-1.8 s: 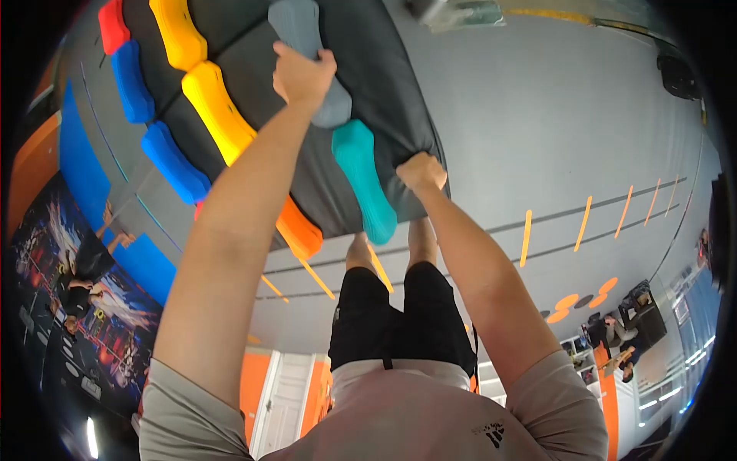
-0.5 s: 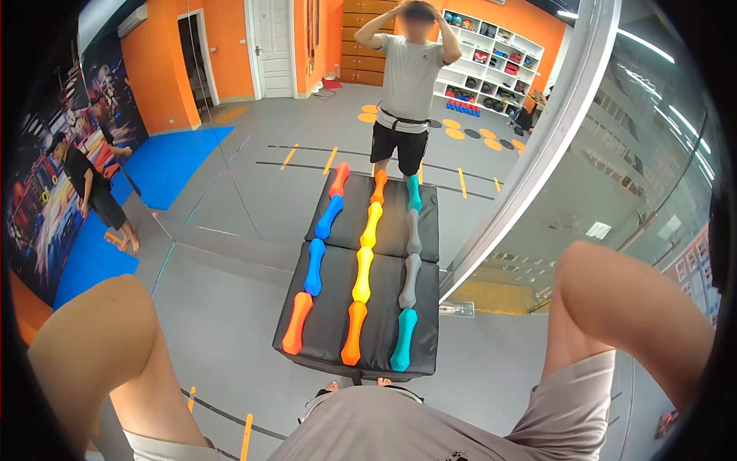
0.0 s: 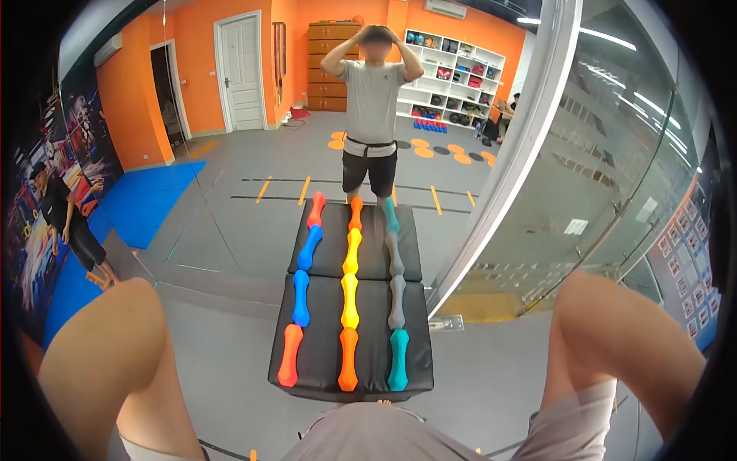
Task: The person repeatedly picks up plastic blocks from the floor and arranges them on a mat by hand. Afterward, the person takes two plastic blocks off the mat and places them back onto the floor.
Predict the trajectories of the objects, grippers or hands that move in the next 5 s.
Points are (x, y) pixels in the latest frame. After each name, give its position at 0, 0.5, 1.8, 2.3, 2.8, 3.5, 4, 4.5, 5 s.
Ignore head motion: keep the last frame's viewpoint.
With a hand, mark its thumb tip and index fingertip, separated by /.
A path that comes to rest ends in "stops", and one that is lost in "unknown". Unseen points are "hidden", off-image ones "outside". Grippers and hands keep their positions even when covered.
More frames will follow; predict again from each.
right hand: (604, 449)/(610, 429) (568, 393)/(554, 390) outside outside unknown

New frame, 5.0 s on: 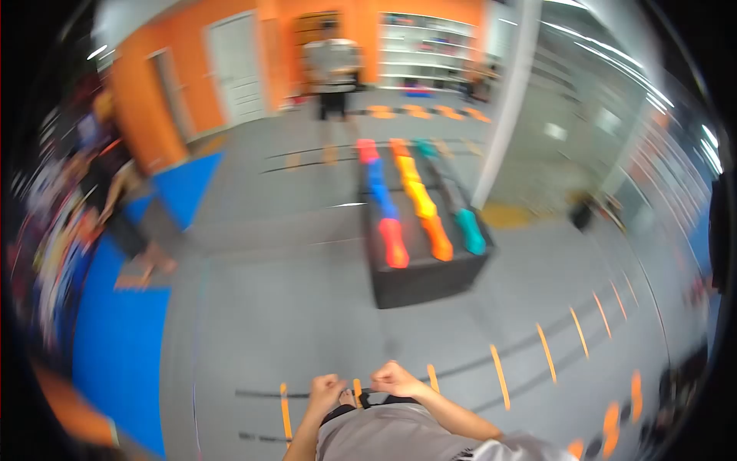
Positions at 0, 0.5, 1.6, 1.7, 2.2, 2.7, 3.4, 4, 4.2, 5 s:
left hand: (344, 382)/(328, 391) (369, 380)/(350, 378) outside outside outside outside outside unknown
right hand: (371, 385)/(392, 380) (373, 406)/(380, 413) outside outside outside outside unknown

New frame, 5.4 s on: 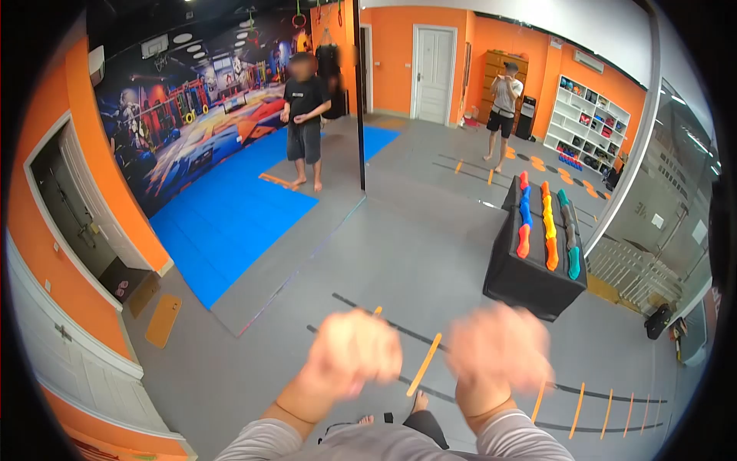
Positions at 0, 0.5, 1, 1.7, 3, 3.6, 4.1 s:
left hand: (365, 387)/(339, 358) (463, 388)/(423, 371) outside (480, 249)/(446, 254) (308, 218)/(300, 217) (483, 224)/(480, 213) (513, 259)/(515, 251)
right hand: (505, 358)/(495, 341) (581, 319)/(578, 297) (539, 317)/(533, 317) (582, 302)/(575, 310) (357, 201)/(365, 200) (464, 257)/(460, 265) (523, 263)/(526, 271)

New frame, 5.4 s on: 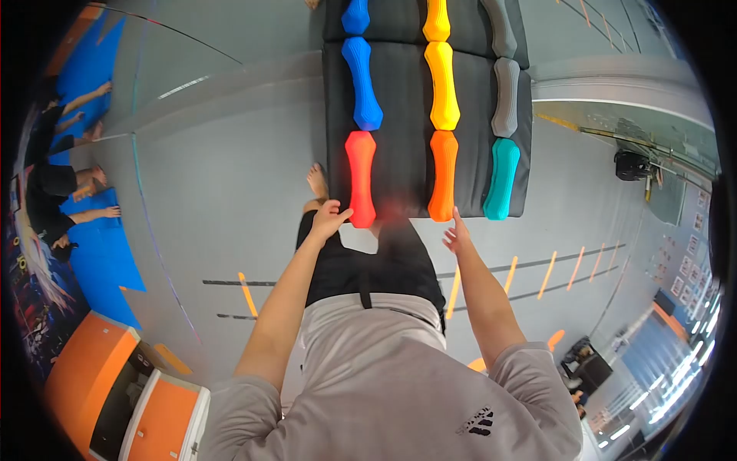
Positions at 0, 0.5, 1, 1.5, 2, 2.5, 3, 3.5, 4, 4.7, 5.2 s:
red plastic block: (360, 179) (361, 176) (363, 177) (365, 197) (374, 247) (428, 414) outside outside outside outside outside
orange plastic block: (442, 175) (443, 176) (447, 176) (448, 182) (538, 264) (462, 442) outside outside outside outside outside
left hand: (351, 214)/(338, 206) (373, 212)/(351, 204) (379, 210)/(356, 199) (376, 230)/(365, 220) (370, 318)/(370, 286) (378, 451)/(422, 434) outside outside outside outside outside
right hand: (451, 211)/(452, 222) (448, 205)/(442, 209) (457, 198)/(452, 214) (465, 198)/(456, 207) (523, 335)/(509, 299) outside/(441, 439) outside outside outside outside outside

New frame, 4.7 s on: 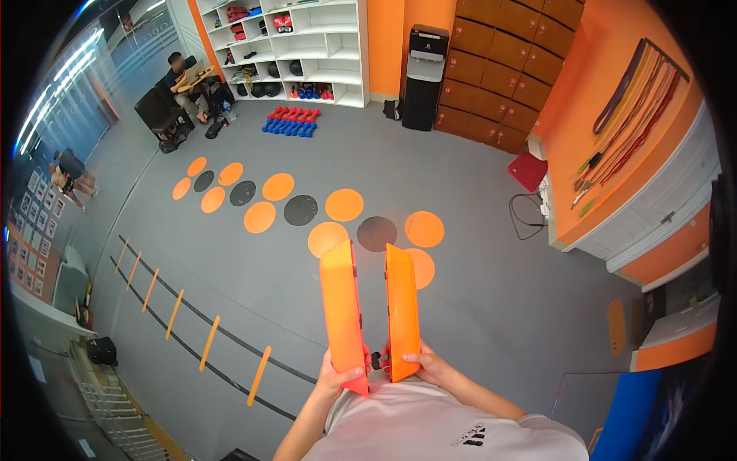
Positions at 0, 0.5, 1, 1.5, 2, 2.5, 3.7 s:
red plastic block: (343, 315) (325, 183) (320, 143) (329, 107) (341, 140) (356, 146) (340, 73)
orange plastic block: (402, 311) (380, 188) (377, 138) (398, 98) (384, 140) (377, 154) (352, 72)
left hand: (363, 369)/(358, 343) (335, 199)/(330, 195) (321, 150)/(315, 148) (328, 111)/(322, 111) (341, 137)/(334, 141) (356, 148)/(351, 148) (346, 72)/(348, 72)
right hand: (403, 356)/(391, 337) (385, 171)/(379, 182) (379, 122)/(370, 130) (375, 97)/(382, 97) (377, 136)/(379, 140) (369, 151)/(377, 153) (328, 74)/(332, 77)

